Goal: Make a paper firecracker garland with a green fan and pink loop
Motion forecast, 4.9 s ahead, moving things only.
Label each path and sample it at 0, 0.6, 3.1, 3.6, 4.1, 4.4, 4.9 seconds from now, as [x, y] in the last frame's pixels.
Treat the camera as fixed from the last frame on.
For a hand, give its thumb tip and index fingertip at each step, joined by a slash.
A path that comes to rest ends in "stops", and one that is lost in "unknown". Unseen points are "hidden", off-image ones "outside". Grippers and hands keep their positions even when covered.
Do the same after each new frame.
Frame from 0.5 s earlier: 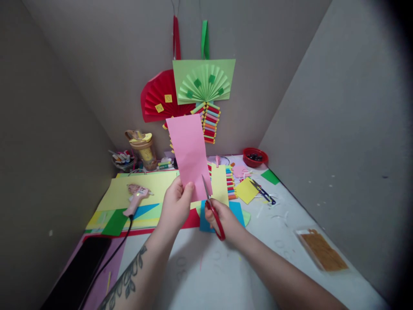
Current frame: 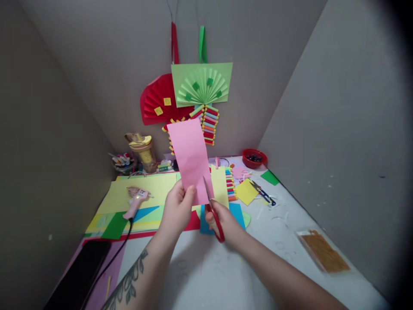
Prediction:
pink paper sheet: [191, 161] [194, 162] [195, 178] [196, 179] [198, 182] [200, 184] [203, 186]
left hand: [197, 186]/[199, 183] [199, 187]/[200, 188] [200, 187]/[198, 185] [202, 189]/[200, 188] [203, 190]/[201, 189] [205, 192]/[204, 192] [206, 193]/[204, 195]
right hand: [202, 213]/[205, 214] [203, 213]/[205, 212] [204, 218]/[202, 209] [203, 217]/[204, 211] [205, 218]/[203, 210] [209, 219]/[205, 212] [210, 216]/[204, 207]

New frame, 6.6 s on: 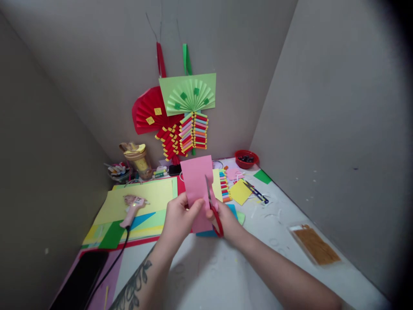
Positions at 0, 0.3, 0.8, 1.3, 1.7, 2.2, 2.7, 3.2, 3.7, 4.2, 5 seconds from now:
pink paper sheet: [199, 193] [200, 195] [202, 195] [203, 197] [205, 199] [205, 203] [175, 220] [173, 211] stops
narrow pink paper strip: hidden hidden hidden hidden hidden [214, 172] [194, 184] [173, 197] [205, 225] [213, 235] [210, 258]
red-handled scissors: [213, 208] [215, 207] [217, 205] [218, 202] [220, 200] [220, 198] [217, 209] [241, 200] [248, 198] stops
left hand: [202, 200]/[201, 204] [205, 201]/[203, 206] [206, 203]/[204, 208] [207, 205]/[203, 213] [208, 206]/[205, 214] [208, 208]/[204, 214] [189, 202]/[186, 179] [175, 182]/[176, 187] [192, 194]/[200, 197] [162, 204]/[157, 197] [135, 214]/[131, 219]
right hand: [207, 211]/[196, 197] [209, 210]/[197, 196] [211, 208]/[199, 192] [213, 207]/[200, 195] [216, 204]/[203, 193] [211, 203]/[210, 203] [210, 207]/[215, 220] [239, 212]/[238, 204] [227, 221]/[217, 213] [225, 234]/[221, 234] [219, 245]/[208, 246]

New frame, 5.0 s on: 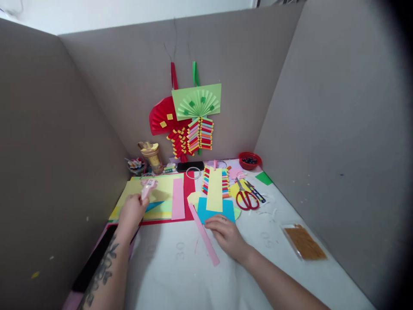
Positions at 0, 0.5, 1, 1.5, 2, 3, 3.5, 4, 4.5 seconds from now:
pink hot glue gun: [146, 189] [224, 215] [233, 207] [224, 212] [223, 212] [222, 215] [220, 215] [222, 215] [225, 212]
black smartphone: [190, 166] [190, 166] [190, 166] [190, 166] [193, 165] [147, 178] [133, 194] [136, 187] [133, 189]
left hand: [149, 198]/[146, 202] [209, 231]/[213, 223] [205, 224]/[197, 209] [183, 185]/[187, 184] [187, 171]/[186, 164] [144, 162]/[143, 158] [144, 181]/[143, 176] [143, 188]/[131, 184] [140, 189]/[127, 182]
right hand: [213, 227]/[203, 227] [217, 219]/[211, 219] [221, 217]/[221, 213] [215, 223]/[215, 220] [213, 223]/[213, 222] [211, 229]/[214, 232] [211, 228]/[212, 229] [213, 226]/[213, 226] [215, 224]/[216, 225]

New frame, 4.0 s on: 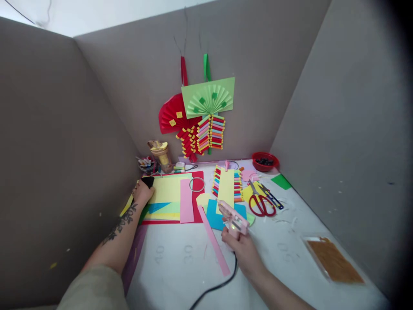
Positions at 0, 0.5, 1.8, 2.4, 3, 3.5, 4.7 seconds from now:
narrow pink paper strip: [214, 239] [214, 239] [214, 239] [218, 253] [219, 247] stops
black smartphone: [146, 186] [143, 188] [138, 192] [138, 192] [140, 192] stops
left hand: [152, 187]/[141, 182] [149, 188]/[138, 180] [198, 247]/[199, 228] [217, 244]/[219, 235] [133, 209]/[135, 197] [131, 204]/[133, 191] [137, 188]/[139, 176]
right hand: [223, 233]/[223, 232] [225, 230]/[226, 231] [222, 234]/[223, 237] [218, 236]/[217, 232] [218, 235]/[216, 228] [217, 236]/[216, 236] [217, 231]/[214, 228]

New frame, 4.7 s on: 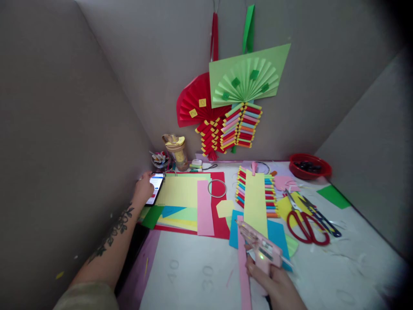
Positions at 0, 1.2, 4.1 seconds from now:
narrow pink paper strip: [243, 267] [243, 267] [248, 235]
left hand: [149, 185]/[152, 172] [219, 272]/[223, 277] [250, 258]/[250, 257]
right hand: [249, 260]/[242, 250] [246, 269]/[243, 258] unknown

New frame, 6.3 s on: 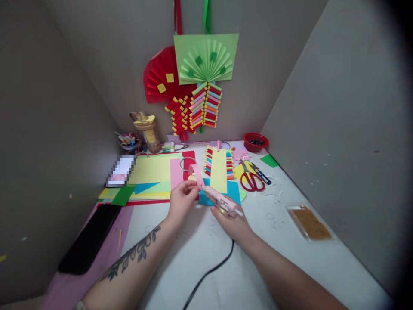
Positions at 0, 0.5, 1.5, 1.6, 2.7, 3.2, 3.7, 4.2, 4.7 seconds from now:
narrow pink paper strip: [197, 176] [196, 175] [194, 174] [191, 173] [210, 187] [217, 193] [213, 204] [195, 202] [194, 206]
pink hot glue gun: [223, 202] [222, 203] [219, 201] [216, 202] [209, 225] stops
left hand: [200, 187]/[198, 184] [199, 186]/[197, 183] [196, 184]/[193, 181] [192, 182]/[189, 178] [211, 197]/[208, 194] [222, 208]/[219, 206] [209, 189]/[210, 193] [179, 173]/[179, 166] [188, 177]/[193, 169]
right hand: [214, 207]/[212, 196] [214, 207]/[212, 201] [213, 207]/[210, 199] [211, 211]/[208, 201] [226, 199]/[224, 197] [226, 201]/[221, 199] [222, 211]/[218, 215] [215, 224]/[216, 226] [215, 187]/[217, 188]

